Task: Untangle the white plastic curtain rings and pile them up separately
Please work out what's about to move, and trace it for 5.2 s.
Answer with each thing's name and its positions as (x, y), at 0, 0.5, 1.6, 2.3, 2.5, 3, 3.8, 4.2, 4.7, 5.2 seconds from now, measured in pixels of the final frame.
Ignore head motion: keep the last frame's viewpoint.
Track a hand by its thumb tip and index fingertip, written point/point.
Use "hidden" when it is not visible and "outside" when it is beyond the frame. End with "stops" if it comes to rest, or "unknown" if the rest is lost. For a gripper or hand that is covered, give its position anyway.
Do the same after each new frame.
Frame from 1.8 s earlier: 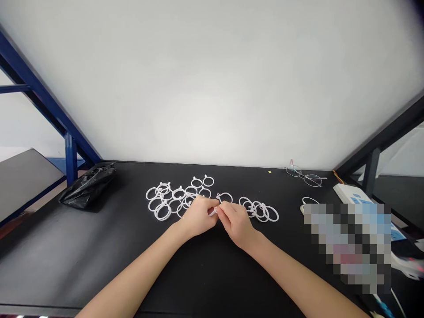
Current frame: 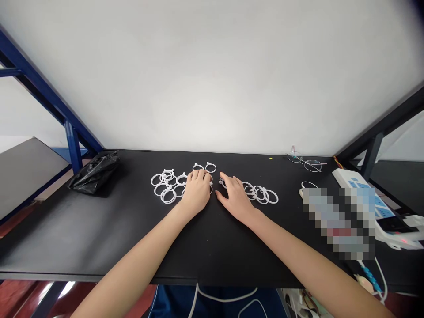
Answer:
white plastic curtain ring: (226, 183) (223, 186) (213, 189) (214, 193) (213, 192) (216, 184) (208, 191) stops
left hand: (206, 183)/(210, 181) (207, 182)/(213, 181) (220, 187)/(219, 187) (214, 189)/(214, 194) (215, 191)/(216, 193) (214, 169)/(225, 181) (205, 172)/(214, 191) (203, 173)/(215, 190) (204, 174)/(213, 192) (203, 176)/(209, 185)
right hand: (219, 190)/(216, 173) (224, 188)/(214, 180) (222, 192)/(222, 193) (218, 194)/(225, 202) (219, 193)/(227, 203) (222, 191)/(224, 201) (213, 201)/(217, 210) (213, 201)/(217, 209) (213, 203)/(216, 211) (211, 198)/(214, 205)

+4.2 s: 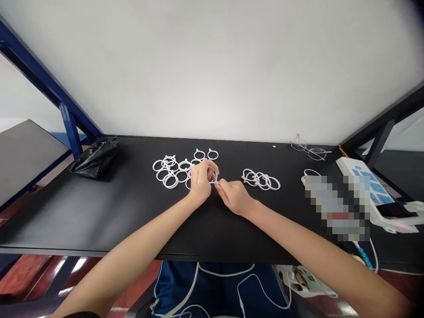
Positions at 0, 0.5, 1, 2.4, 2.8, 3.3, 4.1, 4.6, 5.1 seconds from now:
white plastic curtain ring: hidden hidden hidden (246, 178) (246, 176) (246, 168) (252, 161) (250, 167) (239, 174)
white plastic curtain ring: hidden hidden hidden (244, 179) (242, 176) (238, 167) (242, 162) stops
left hand: (207, 157)/(218, 175) (208, 158)/(217, 177) (206, 161)/(212, 170) (212, 160)/(214, 162) (215, 162)/(218, 165) (216, 163)/(219, 165) (216, 163)/(219, 166) (244, 201)/(242, 159) (237, 183)/(239, 178)
right hand: (217, 186)/(220, 194) (216, 188)/(218, 196) (214, 183)/(216, 190) (245, 176)/(239, 172) (240, 171)/(240, 169) (242, 161)/(242, 165) (252, 157)/(248, 158) (239, 157)/(245, 168) (227, 169)/(232, 176)

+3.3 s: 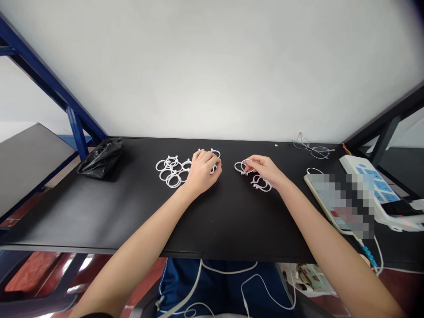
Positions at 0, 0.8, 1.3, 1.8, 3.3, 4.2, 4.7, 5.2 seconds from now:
white plastic curtain ring: (248, 167) (254, 160) (252, 166) (241, 174) (228, 169) (220, 176) (220, 178) (215, 167)
left hand: (218, 163)/(221, 165) (219, 163)/(221, 166) (247, 200)/(244, 158) (240, 182)/(241, 177) (232, 174)/(233, 162) (219, 165)/(226, 177) (218, 169)/(225, 180) (228, 165)/(220, 170)
right hand: (244, 161)/(244, 165) (255, 156)/(250, 158) (241, 156)/(248, 167) (229, 169)/(235, 176) (237, 170)/(236, 178) (228, 179)/(232, 191) (228, 182)/(231, 194) (226, 174)/(227, 184)

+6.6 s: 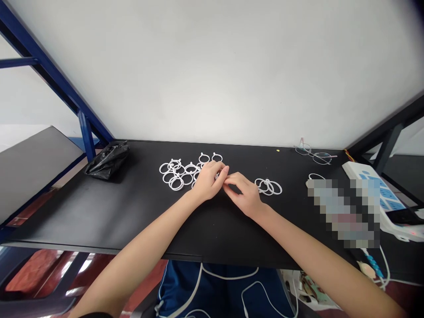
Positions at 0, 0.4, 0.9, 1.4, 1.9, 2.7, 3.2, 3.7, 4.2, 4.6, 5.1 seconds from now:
tangled white curtain rings: (270, 187) (270, 187) (270, 187) (270, 187) (270, 187) (270, 187) (270, 187) (270, 187) (270, 187) (270, 186) (246, 172)
left hand: (228, 167)/(226, 177) (222, 161)/(225, 176) (222, 164)/(228, 175) (220, 165)/(225, 177) (221, 167)/(225, 177) (222, 164)/(223, 172) (215, 161)/(221, 177) (213, 160)/(221, 176) (221, 166)/(218, 177) (221, 170)/(220, 175) (218, 168)/(218, 172)
right hand: (226, 184)/(222, 186) (223, 184)/(229, 185) (223, 183)/(224, 188) (223, 185)/(221, 190) (223, 185)/(220, 189) (224, 181)/(223, 186) (223, 184)/(225, 190) (223, 184)/(226, 191) (256, 175)/(262, 172) (267, 184)/(264, 179) (250, 168)/(252, 168)

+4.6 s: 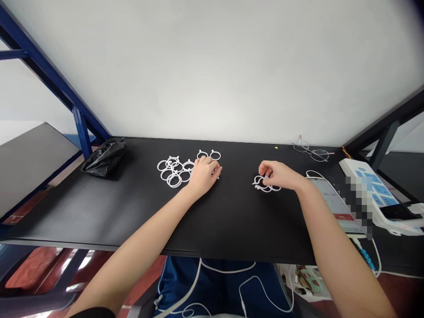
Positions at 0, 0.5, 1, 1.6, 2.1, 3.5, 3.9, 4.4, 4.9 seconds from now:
tangled white curtain rings: (268, 183) (244, 169) (243, 162) (238, 172) (238, 172) (238, 168) stops
white plastic curtain ring: hidden (246, 178) (243, 171) (238, 178) (237, 180) (239, 175) (236, 171) stops
left hand: (220, 167)/(218, 172) (216, 166)/(216, 169) (232, 172)/(222, 179) (239, 183)/(234, 183) (237, 183)/(232, 184) (237, 180)/(238, 179) (235, 179)/(230, 181) stops
right hand: (265, 181)/(262, 175) (249, 165)/(250, 165) (247, 161)/(251, 164) (234, 173)/(243, 173) (233, 176)/(243, 175) (236, 174)/(242, 173) (235, 176)/(244, 174) (236, 168)/(238, 172) (235, 171)/(233, 172)

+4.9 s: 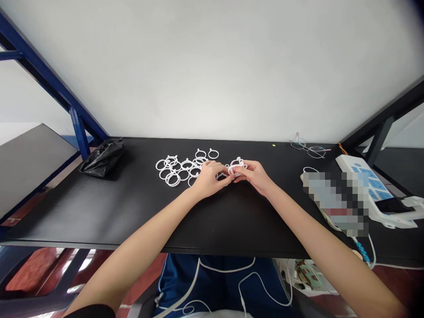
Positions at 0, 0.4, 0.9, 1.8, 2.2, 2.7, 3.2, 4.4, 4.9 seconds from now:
tangled white curtain rings: (237, 166) (237, 165) (240, 161) (257, 155) (252, 171) (250, 170) (242, 172) (235, 167) (234, 166)
white plastic curtain ring: (233, 170) (232, 171) (233, 169) (238, 180) (238, 184) (236, 181) (224, 180) stops
left hand: (233, 176)/(229, 177) (230, 179)/(230, 177) (231, 178)/(232, 179) (242, 188)/(239, 192) (242, 192)/(238, 194) (238, 188)/(236, 191) (241, 183)/(241, 185) (233, 163)/(233, 162) (232, 162)/(233, 165)
right hand: (233, 168)/(231, 169) (234, 163)/(234, 169) (238, 158)/(238, 165) (252, 151)/(254, 157) (248, 173)/(250, 170) (255, 169)/(252, 166) (241, 170)/(239, 171) (241, 166)/(244, 170) (240, 165)/(244, 169)

